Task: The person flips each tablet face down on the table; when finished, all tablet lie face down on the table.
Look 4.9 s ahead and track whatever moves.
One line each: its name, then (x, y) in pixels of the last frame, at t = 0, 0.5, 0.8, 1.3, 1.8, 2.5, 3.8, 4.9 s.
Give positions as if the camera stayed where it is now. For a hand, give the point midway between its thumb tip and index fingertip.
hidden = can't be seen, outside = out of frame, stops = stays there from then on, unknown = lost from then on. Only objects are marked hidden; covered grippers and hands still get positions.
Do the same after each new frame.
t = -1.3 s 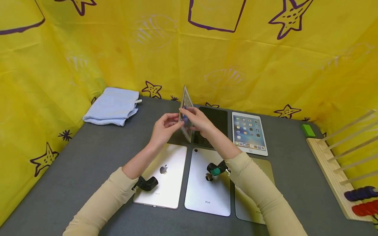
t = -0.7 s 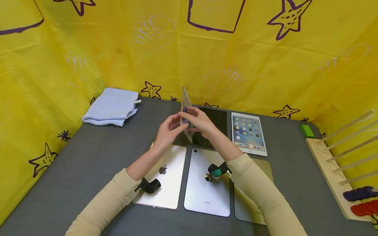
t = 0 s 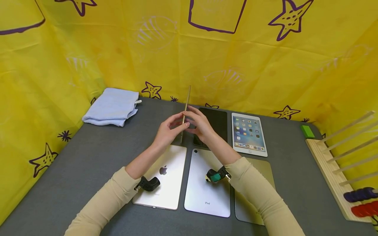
gold tablet with white front: (185, 115) (187, 115) (191, 117) (193, 117) (187, 118) (177, 121) stops
left hand: (184, 119) (180, 121) (182, 131) (180, 133) (173, 133) (162, 131) (186, 133) (192, 133)
right hand: (184, 109) (186, 108) (191, 110) (200, 116) (198, 121) (191, 129) (222, 133) (225, 140)

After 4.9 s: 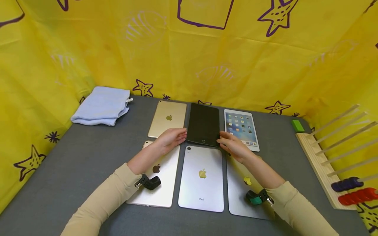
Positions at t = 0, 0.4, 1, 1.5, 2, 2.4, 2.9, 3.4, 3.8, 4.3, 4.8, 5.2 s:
dark gray tablet with black front: (204, 124) (203, 121) (203, 118) (203, 115) (204, 115) (206, 114) (208, 115) (213, 115) (211, 118) (205, 120) (204, 123) (203, 123)
left hand: (184, 131) (185, 127) (191, 125) (197, 121) (200, 123) (202, 123) (207, 129) (204, 137) (199, 138) (194, 139) stops
right hand: (218, 136) (211, 137) (201, 125) (201, 117) (203, 116) (205, 116) (211, 114) (221, 116) (222, 121) (220, 130) (218, 135) (216, 137)

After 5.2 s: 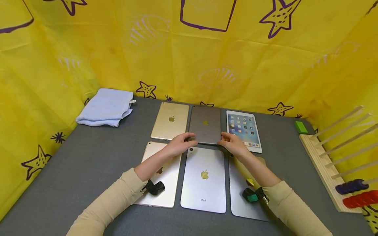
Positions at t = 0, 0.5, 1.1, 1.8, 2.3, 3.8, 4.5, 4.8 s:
gold tablet with white front: (243, 130) (243, 130) (243, 130) (243, 130) (244, 131) (233, 123) (236, 122) (236, 122)
left hand: (195, 139) (194, 139) (198, 138) (226, 137) (229, 138) (233, 123) (235, 124) (235, 125)
right hand: (218, 138) (218, 138) (223, 136) (257, 133) (256, 139) (232, 133) (238, 114) (237, 110)

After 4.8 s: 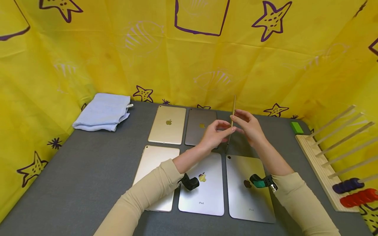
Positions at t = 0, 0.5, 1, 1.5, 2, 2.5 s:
gold tablet with white front: (232, 124) (232, 124) (235, 125) (239, 126) (241, 128) (240, 130)
left hand: (231, 127) (231, 130) (230, 136) (232, 144) (231, 143) (230, 140)
right hand: (233, 112) (233, 113) (237, 114) (247, 119) (256, 126) (257, 133)

